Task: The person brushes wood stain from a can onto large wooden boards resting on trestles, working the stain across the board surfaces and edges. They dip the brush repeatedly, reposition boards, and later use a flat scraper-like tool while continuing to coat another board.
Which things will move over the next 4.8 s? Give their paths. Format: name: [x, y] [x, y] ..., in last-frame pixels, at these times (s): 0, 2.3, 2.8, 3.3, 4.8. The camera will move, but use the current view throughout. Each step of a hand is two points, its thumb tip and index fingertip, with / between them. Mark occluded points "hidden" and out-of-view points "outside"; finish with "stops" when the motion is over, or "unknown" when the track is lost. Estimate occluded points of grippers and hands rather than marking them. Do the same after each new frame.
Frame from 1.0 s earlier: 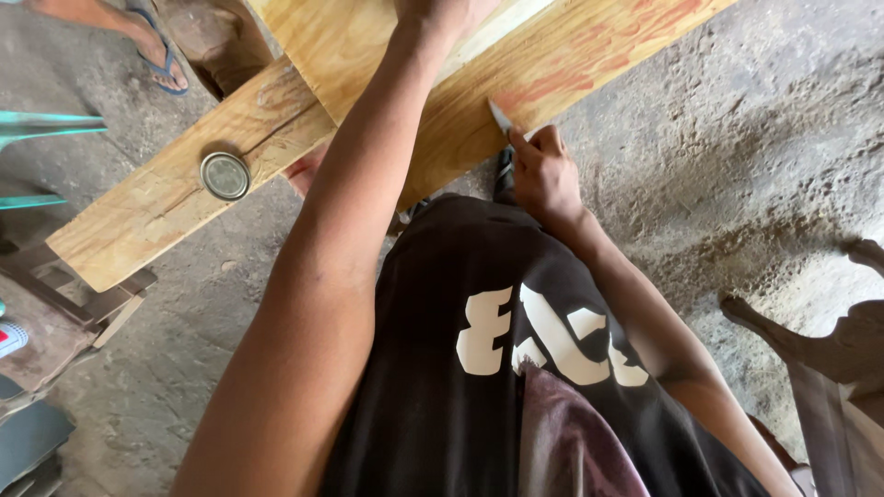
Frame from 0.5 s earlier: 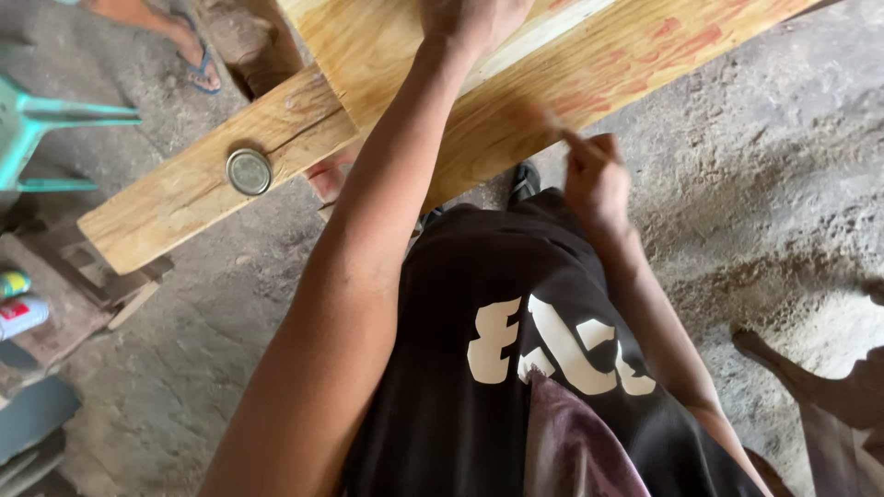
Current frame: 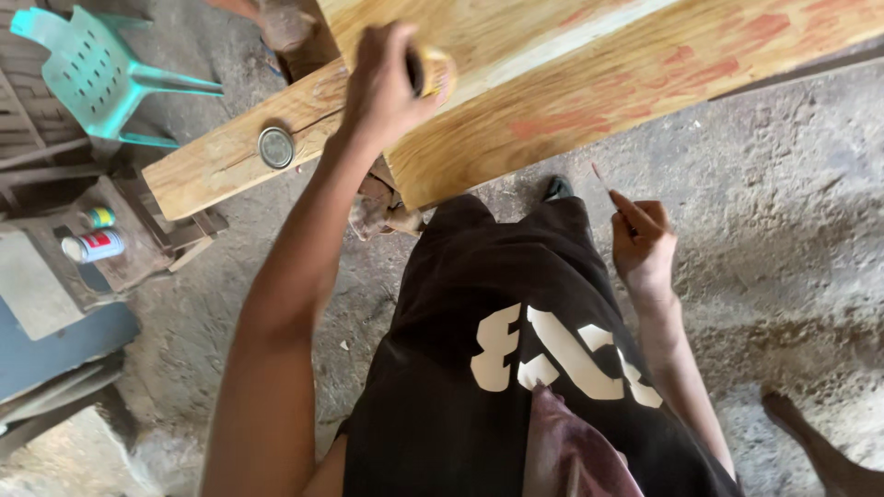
open tin of reddish wood stain: [430, 73] hidden hidden [441, 63] [355, 73]
small flat scraper knife: [608, 188] [500, 166] [489, 196] [515, 180] [491, 122]
right hand: [622, 213]/[618, 194] [515, 185]/[501, 167] [508, 209]/[493, 192] [542, 207]/[526, 185] [515, 141]/[501, 126]

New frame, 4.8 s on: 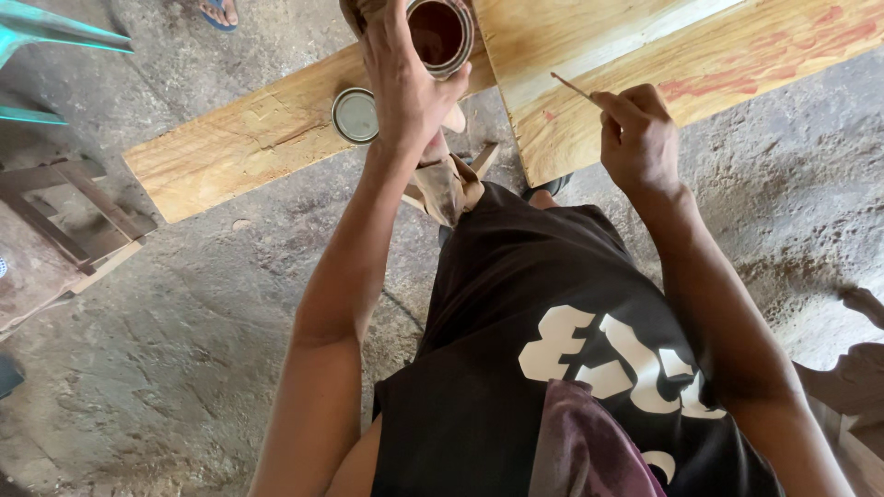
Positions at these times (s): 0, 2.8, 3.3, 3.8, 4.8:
small flat scraper knife: [583, 92] [542, 69] [615, 88] [608, 58] [630, 122]
right hand: [608, 113]/[598, 97] [554, 56]/[537, 49] [621, 102]/[618, 88] [622, 60]/[615, 44] [640, 148]/[637, 128]

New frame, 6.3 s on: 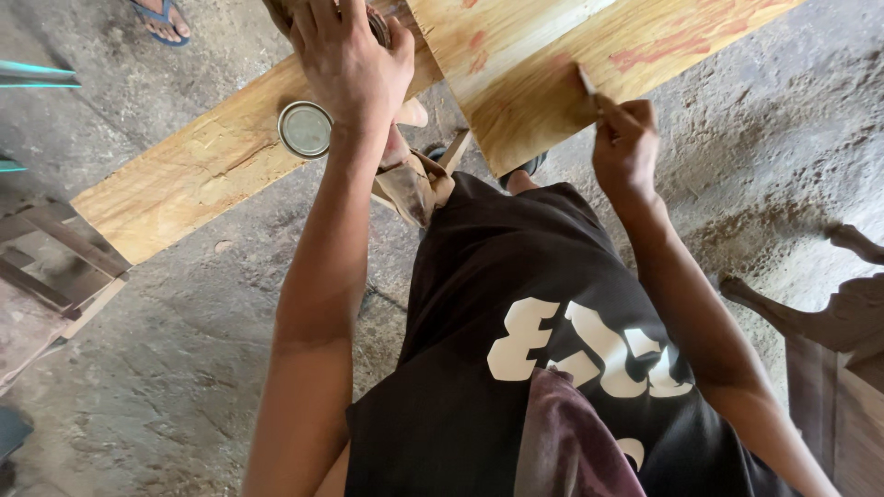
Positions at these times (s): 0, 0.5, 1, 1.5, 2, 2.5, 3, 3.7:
open tin of reddish wood stain: [373, 26] [372, 30] [366, 30] [361, 31] [358, 33] [336, 42] [312, 27] [536, 143]
small flat scraper knife: [591, 90] [603, 120] [613, 93] [564, 126] [635, 105] [612, 128] [592, 130] hidden
left hand: [385, 17]/outside [385, 19]/outside [382, 22]/outside [376, 25]/outside [370, 29]/[348, 2] [381, 54]/outside [362, 48]/[268, 0] [535, 151]/[548, 95]
right hand: [599, 120]/[592, 102] [613, 134]/[605, 116] [613, 128]/[605, 116] [599, 139]/[591, 123] [631, 138]/[628, 116] [625, 148]/[620, 129] [619, 154]/[606, 130] [550, 169]/[554, 156]

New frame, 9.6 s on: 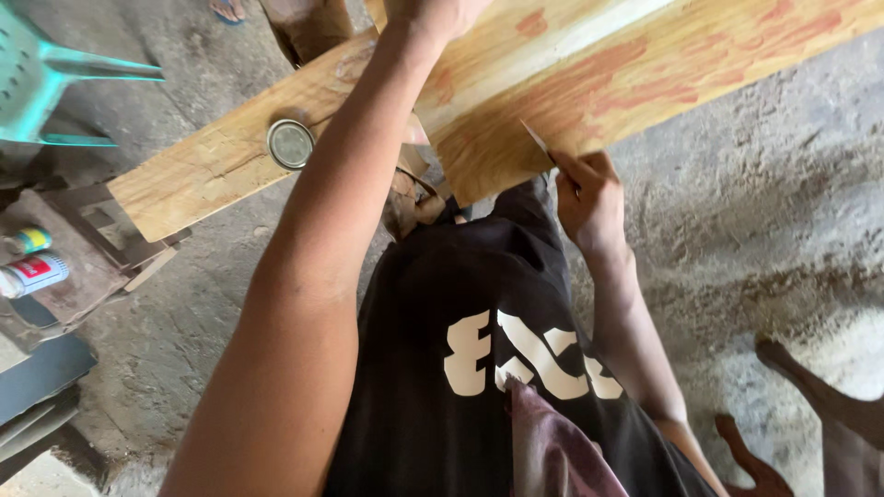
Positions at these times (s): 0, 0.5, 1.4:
small flat scraper knife: [541, 144] [591, 117] [550, 58]
right hand: [570, 172]/[559, 153] [614, 144]/[603, 121] [583, 76]/[565, 60]

